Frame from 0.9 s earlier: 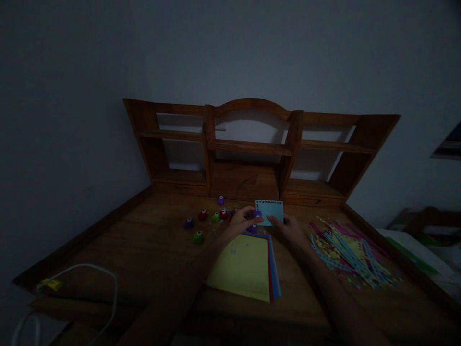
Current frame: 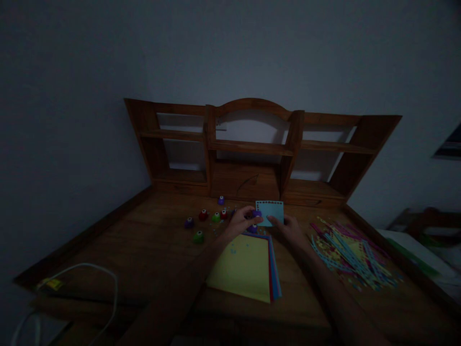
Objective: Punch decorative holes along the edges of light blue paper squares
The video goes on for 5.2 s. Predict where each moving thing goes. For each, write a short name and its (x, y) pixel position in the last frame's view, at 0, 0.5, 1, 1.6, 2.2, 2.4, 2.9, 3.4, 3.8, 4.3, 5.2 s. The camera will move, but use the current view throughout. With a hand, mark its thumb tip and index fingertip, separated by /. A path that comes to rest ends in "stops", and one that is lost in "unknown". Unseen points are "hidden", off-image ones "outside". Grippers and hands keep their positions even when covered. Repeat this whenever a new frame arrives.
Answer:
purple craft punch: (256, 214) (257, 215) (256, 214) (256, 214) (256, 214) (256, 214) (256, 215) (256, 215) (255, 215) (255, 214) (248, 221)
left hand: (263, 219)/(261, 214) (263, 219)/(261, 214) (263, 219)/(260, 213) (263, 219)/(260, 214) (263, 219)/(260, 214) (263, 219)/(260, 214) (263, 220)/(260, 215) (262, 219)/(260, 215) (263, 218)/(258, 214) (262, 218)/(258, 213) (253, 205)/(253, 205)

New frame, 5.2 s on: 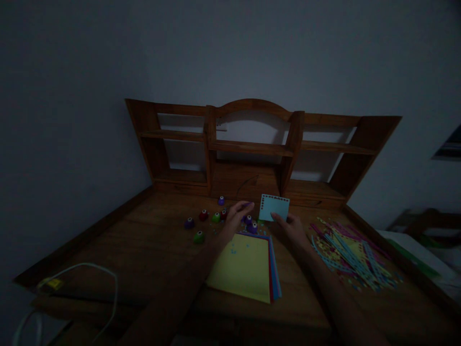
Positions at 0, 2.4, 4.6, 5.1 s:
light blue paper square: (274, 208) (285, 202) stops
left hand: (253, 206)/(253, 205) (267, 220)/(270, 220) unknown
right hand: (275, 215)/(272, 214) (283, 210)/(282, 212) stops

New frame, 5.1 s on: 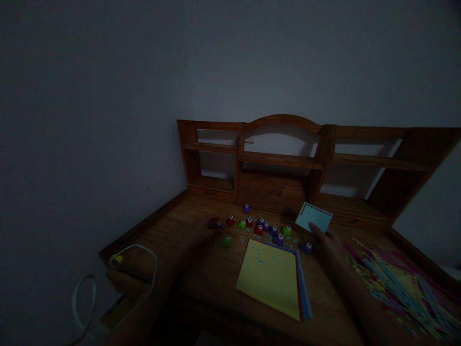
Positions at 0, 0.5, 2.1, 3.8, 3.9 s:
light blue paper square: (314, 218) (311, 219) (302, 223) hidden (301, 223)
red craft punch: (230, 221) hidden (281, 225) stops
right hand: (312, 226)/(312, 227) (310, 226)/(309, 228) (305, 229)/(302, 229) unknown

